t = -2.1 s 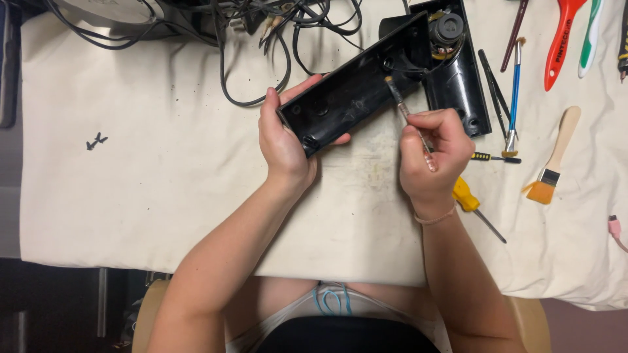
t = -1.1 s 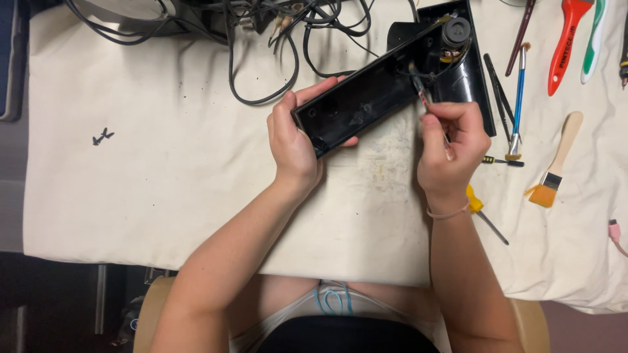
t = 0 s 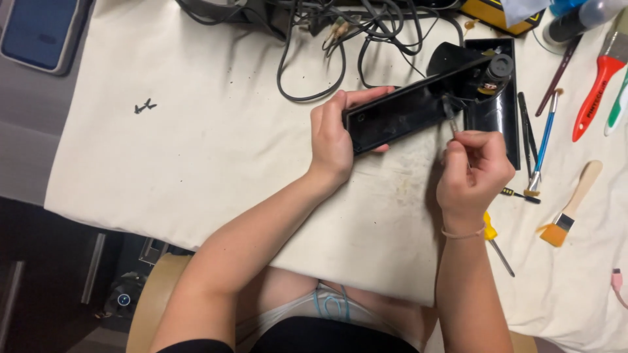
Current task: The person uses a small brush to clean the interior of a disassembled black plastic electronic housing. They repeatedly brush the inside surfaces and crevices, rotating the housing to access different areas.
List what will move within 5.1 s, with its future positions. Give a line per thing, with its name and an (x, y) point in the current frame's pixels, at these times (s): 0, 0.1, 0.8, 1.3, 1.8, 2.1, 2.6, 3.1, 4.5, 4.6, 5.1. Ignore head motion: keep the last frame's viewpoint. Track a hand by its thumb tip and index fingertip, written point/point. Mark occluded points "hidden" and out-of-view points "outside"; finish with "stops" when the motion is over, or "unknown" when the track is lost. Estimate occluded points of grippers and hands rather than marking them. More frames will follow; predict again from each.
black plastic housing shell: (412, 106) (409, 106) (406, 100) (402, 95) (404, 96) (410, 102) (405, 102) (407, 106) (412, 106) stops
small clear-handled brush: (457, 137) (440, 143) (582, 187) (587, 181) stops
blue double-ended brush: (545, 142) (545, 142) (545, 142) (543, 139) (578, 162) (464, 156) (399, 155) (403, 165) (437, 162) (459, 158) (502, 140)
black tweezers: (528, 130) (528, 130) (528, 130) (527, 130) (542, 159) stops
left hand: (342, 91)/(387, 92) (340, 90)/(383, 87) (337, 75)/(377, 86) (336, 80)/(358, 92) (337, 82)/(370, 83) (341, 86)/(382, 86) (328, 81)/(375, 85) (342, 93)/(378, 88) (344, 95)/(380, 89) (349, 96)/(387, 90) (342, 93)/(388, 91)
right hand: (460, 144)/(456, 143) (446, 151)/(445, 150) (583, 178)/(578, 170) (527, 165)/(533, 173) (576, 195)/(594, 181) (480, 169)/(484, 176) (416, 168)/(401, 156) (420, 179)/(400, 169) (440, 151)/(419, 149) (463, 144)/(439, 141) (512, 131)/(488, 127)

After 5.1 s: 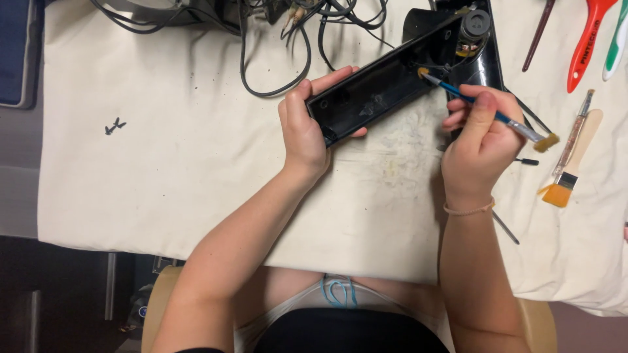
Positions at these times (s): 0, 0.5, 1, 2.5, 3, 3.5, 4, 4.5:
blue double-ended brush: (484, 106) (466, 114) (485, 93) (413, 132) (385, 144) (371, 170) (408, 152) (407, 148)
left hand: (304, 83)/(354, 72) (305, 83)/(345, 74) stops
right hand: (490, 95)/(466, 94) (467, 97)/(446, 89) (489, 94)/(473, 82) (413, 120)/(393, 120) (386, 141)/(373, 117) (363, 160)/(347, 151) (404, 137)/(385, 133) (405, 135)/(384, 135)

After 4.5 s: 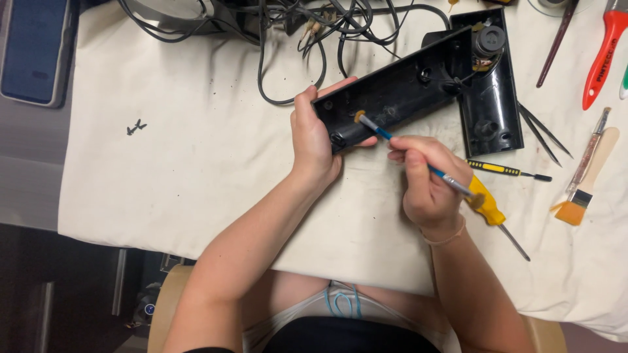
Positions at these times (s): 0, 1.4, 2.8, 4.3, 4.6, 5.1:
blue double-ended brush: (416, 157) (483, 119) (490, 128) (393, 155) (412, 141) (447, 136)
left hand: (315, 88)/(355, 80) (318, 80)/(367, 84) (313, 83)/(364, 84) (317, 84)/(363, 81) (313, 82)/(359, 78) (306, 74)/(356, 74)
right hand: (414, 144)/(394, 144) (489, 105)/(473, 94) (497, 118)/(462, 120) (397, 174)/(384, 137) (420, 154)/(413, 122) (450, 138)/(442, 123)

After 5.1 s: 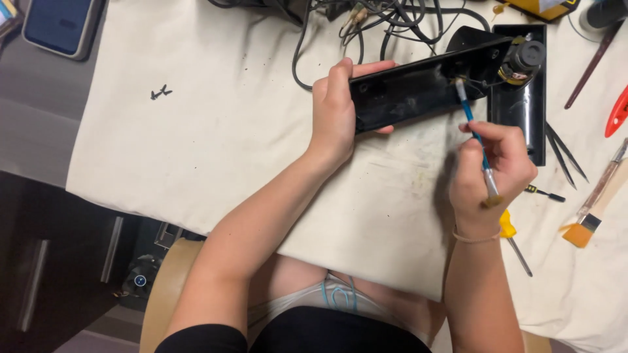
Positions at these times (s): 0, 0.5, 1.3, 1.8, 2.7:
blue double-ended brush: (477, 141) (475, 138) (493, 121) (484, 141) (622, 160)
left hand: (348, 60)/(395, 67) (344, 56)/(393, 64) (346, 60)/(395, 66) (355, 66)/(401, 74) (362, 50)/(395, 19)
right hand: (477, 144)/(472, 128) (477, 148)/(474, 131) (494, 119)/(494, 102) (485, 141)/(474, 129) (533, 148)/(591, 134)

